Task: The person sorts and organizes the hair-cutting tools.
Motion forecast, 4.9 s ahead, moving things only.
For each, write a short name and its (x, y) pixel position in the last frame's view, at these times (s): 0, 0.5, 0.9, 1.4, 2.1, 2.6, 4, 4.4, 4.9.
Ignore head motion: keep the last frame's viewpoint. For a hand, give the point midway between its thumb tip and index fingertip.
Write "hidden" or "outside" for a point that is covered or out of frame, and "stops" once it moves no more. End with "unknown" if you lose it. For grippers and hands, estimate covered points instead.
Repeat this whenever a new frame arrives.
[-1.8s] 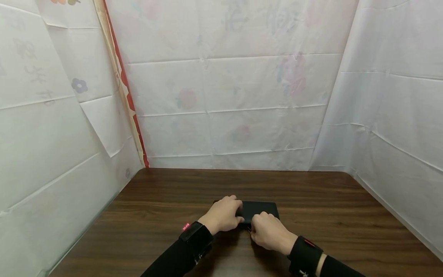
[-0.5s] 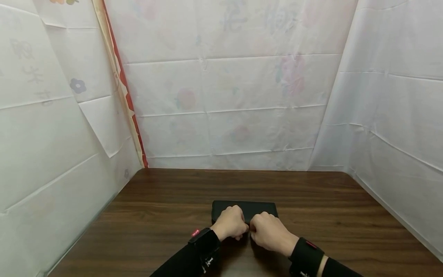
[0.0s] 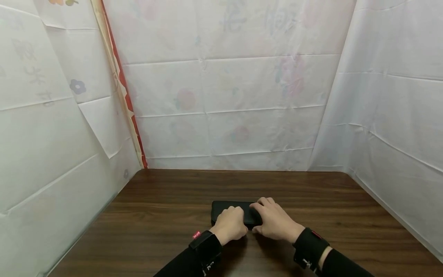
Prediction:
left hand: (239, 229) (237, 232) (237, 232) (236, 233) (229, 232) (230, 232) (221, 232) (217, 233) (216, 233)

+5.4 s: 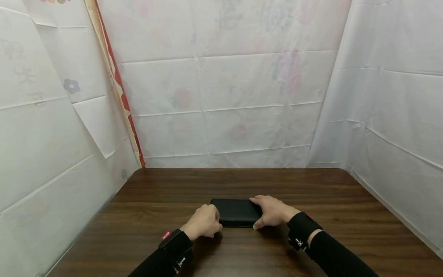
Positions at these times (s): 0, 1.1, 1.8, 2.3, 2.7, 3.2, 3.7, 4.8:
left hand: (213, 231) (208, 230) (204, 227) (203, 226) (202, 225) (200, 222) (199, 219) (199, 217)

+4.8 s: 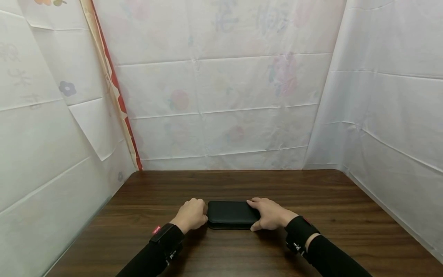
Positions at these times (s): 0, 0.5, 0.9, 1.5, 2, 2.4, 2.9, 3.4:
left hand: (197, 219) (198, 216) (199, 212) (198, 211) (198, 209) (198, 209) (198, 206) (199, 205)

